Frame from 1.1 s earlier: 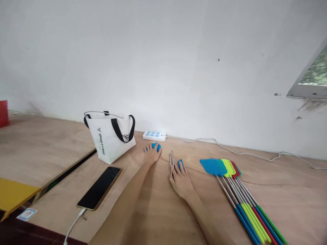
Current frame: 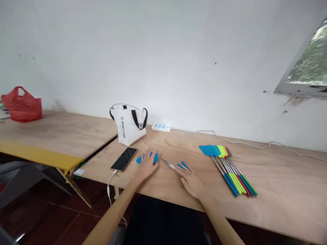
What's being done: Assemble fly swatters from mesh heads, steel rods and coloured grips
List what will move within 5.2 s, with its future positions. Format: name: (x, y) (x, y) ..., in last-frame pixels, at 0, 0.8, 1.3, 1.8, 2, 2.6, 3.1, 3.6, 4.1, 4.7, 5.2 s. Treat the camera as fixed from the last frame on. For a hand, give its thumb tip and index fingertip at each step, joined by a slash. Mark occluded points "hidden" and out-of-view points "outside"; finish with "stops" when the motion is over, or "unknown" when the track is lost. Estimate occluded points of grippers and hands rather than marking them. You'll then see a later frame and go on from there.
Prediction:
steel rod: (171, 164) (176, 171) (173, 170) (175, 172) (175, 173) (170, 175) (169, 169) (168, 171) (169, 171) stops
steel rod: (170, 165) (176, 174) (170, 171) (173, 171) (173, 172) (168, 174) (171, 174) (176, 176) (177, 174) (176, 177) (172, 177)
blue handle grip: (182, 168) (193, 172) (195, 172) (190, 174) (190, 175) (180, 175) stops
blue handle grip: (186, 166) (196, 170) (197, 171) (197, 171) (197, 171) (197, 171) (197, 171) (196, 174) (192, 177) (190, 178) (182, 179)
left hand: (156, 162)/(158, 151) (169, 172)/(170, 171) (170, 172)/(170, 172) (171, 174)/(172, 174) (171, 174)/(172, 175) (172, 176)/(173, 174) (172, 175)/(172, 174) (172, 175)/(172, 175) (172, 174)/(171, 175) (173, 177)/(174, 177) (174, 178)/(175, 177)
right hand: (184, 178)/(174, 167) (194, 177)/(188, 174) (196, 173)/(192, 167) (191, 175)/(185, 172) (191, 175)/(184, 173) (182, 180)/(175, 176) (184, 178)/(180, 171) (199, 175)/(193, 169) (195, 178)/(187, 174) (193, 179)/(184, 177) (182, 180)/(178, 177)

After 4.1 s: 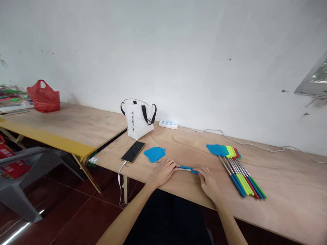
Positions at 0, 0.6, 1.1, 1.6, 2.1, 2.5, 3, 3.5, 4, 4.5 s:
steel rod: (175, 166) (175, 167) (175, 168) (179, 166) (181, 164) stops
blue handle grip: (187, 167) (187, 167) (187, 167) (192, 170) (197, 168) stops
blue handle grip: (198, 173) (195, 174) (188, 174) (193, 174) (197, 172) stops
left hand: (177, 169)/(177, 170) (179, 172)/(179, 172) (179, 173)/(180, 172) (175, 170)/(177, 169) (175, 168)/(175, 161) (170, 167)/(176, 164) (172, 166)/(175, 166) stops
right hand: (200, 175)/(192, 171) (198, 175)/(189, 173) (187, 176)/(183, 172) (194, 174)/(189, 172) (198, 173)/(193, 170) (199, 172)/(194, 169) (200, 172)/(197, 170) stops

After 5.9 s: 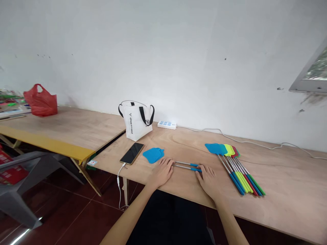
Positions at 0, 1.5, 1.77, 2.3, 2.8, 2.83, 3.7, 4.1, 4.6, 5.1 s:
blue mesh swatter head: (154, 154) (155, 154) (158, 153) (168, 157) (170, 159) (170, 159) (166, 160) stops
steel rod: (182, 163) (177, 166) (177, 168) (190, 162) (188, 162) (188, 161) (186, 166) (185, 167) (185, 170) (186, 171)
steel rod: (182, 167) (178, 175) (185, 171) (185, 171) (185, 171) (185, 171) (185, 171) (185, 171) (185, 171) (183, 173)
blue handle grip: (198, 166) (200, 172) (201, 176) (201, 175) (201, 174) (202, 174) (210, 182) stops
blue handle grip: (198, 170) (203, 183) (206, 182) (206, 182) (206, 182) (206, 182) (206, 182) (206, 182) (206, 182) (197, 182)
left hand: (172, 167)/(176, 165) (156, 162)/(149, 147) (161, 159)/(156, 145) (168, 166)/(165, 148) (170, 170)/(168, 149) (169, 170)/(168, 149) (165, 169)/(172, 153) (162, 169)/(174, 155) (170, 166)/(175, 153) (169, 155)/(167, 154)
right hand: (197, 171)/(196, 169) (182, 178)/(178, 175) (185, 174)/(181, 172) (194, 168)/(191, 165) (193, 169)/(190, 165) (194, 169)/(190, 165) (190, 169)/(187, 167) (188, 171)/(185, 167) (188, 172)/(184, 169) (184, 175)/(182, 170)

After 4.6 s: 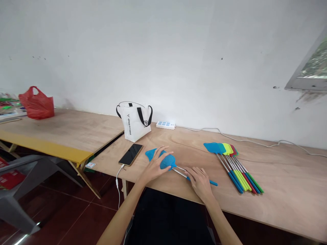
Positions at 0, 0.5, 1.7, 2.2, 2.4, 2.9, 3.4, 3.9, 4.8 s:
blue mesh swatter head: (167, 161) (167, 162) (158, 159) (160, 159) (161, 160) (161, 165) stops
blue mesh swatter head: (152, 154) (152, 154) (152, 154) (152, 154) (152, 154) (152, 154) (152, 154) (150, 159) (145, 166)
steel rod: (184, 170) (185, 171) (179, 165) (180, 165) (181, 166) stops
steel rod: (180, 174) (182, 173) (174, 172) stops
blue handle grip: (211, 182) (211, 183) (199, 172) (200, 172) (202, 172) stops
left hand: (170, 166)/(174, 153) (168, 156)/(166, 154) (161, 153)/(155, 149) (160, 156)/(160, 152) (159, 156)/(157, 150) (159, 158)/(159, 156) (160, 158)/(160, 154) (149, 160)/(150, 157) (142, 165)/(144, 153)

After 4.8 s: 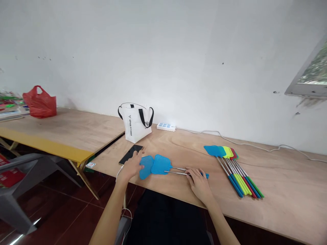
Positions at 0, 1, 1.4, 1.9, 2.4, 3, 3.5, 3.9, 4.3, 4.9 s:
blue mesh swatter head: (146, 167) (165, 156) (163, 154) (162, 154) (161, 155) (158, 163) (159, 158) (159, 163) (160, 158) (161, 160)
steel rod: (177, 173) (185, 160) (180, 165) (182, 163) (180, 165) (177, 175) (181, 169) stops
blue handle grip: hidden (200, 176) (204, 178) (203, 178) (205, 180) (206, 179) (207, 181) stops
left hand: (142, 166)/(144, 154) (159, 148)/(159, 149) (158, 147)/(157, 149) (156, 147)/(156, 148) (157, 148)/(156, 151) (163, 155)/(159, 158) (161, 150)/(158, 154) (162, 157)/(159, 153) (162, 152)/(159, 151) (165, 154)/(159, 156)
right hand: (189, 175)/(185, 175) (194, 171)/(191, 168) (191, 173)/(186, 170) (192, 172)/(188, 170) (191, 172)/(187, 170) (186, 176)/(184, 175) (190, 174)/(187, 173) stops

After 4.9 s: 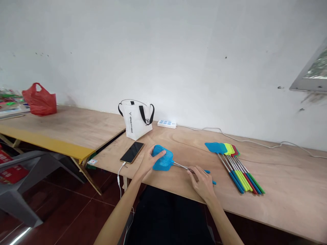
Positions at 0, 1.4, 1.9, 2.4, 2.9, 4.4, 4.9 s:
blue mesh swatter head: (162, 157) (169, 167) (169, 168) (162, 166) (161, 166) (166, 160) (165, 160)
steel rod: (182, 166) (190, 175) (190, 175) (183, 172) (185, 171) (185, 164) (184, 165)
blue handle grip: (204, 171) (204, 171) (204, 171) (204, 171) (201, 170) (201, 164) (201, 164)
blue handle grip: (209, 180) (215, 183) (215, 183) (207, 179) (204, 176) (204, 167) (202, 169)
left hand: (166, 151)/(160, 154) (177, 162)/(176, 165) (178, 163)/(177, 165) (168, 158)/(165, 161) (165, 159)/(163, 154) stops
right hand: (189, 172)/(187, 170) (188, 175)/(184, 173) (187, 175)/(184, 173) (186, 173)/(184, 167) (201, 175)/(199, 171) (207, 169)/(211, 169) (207, 170)/(210, 171)

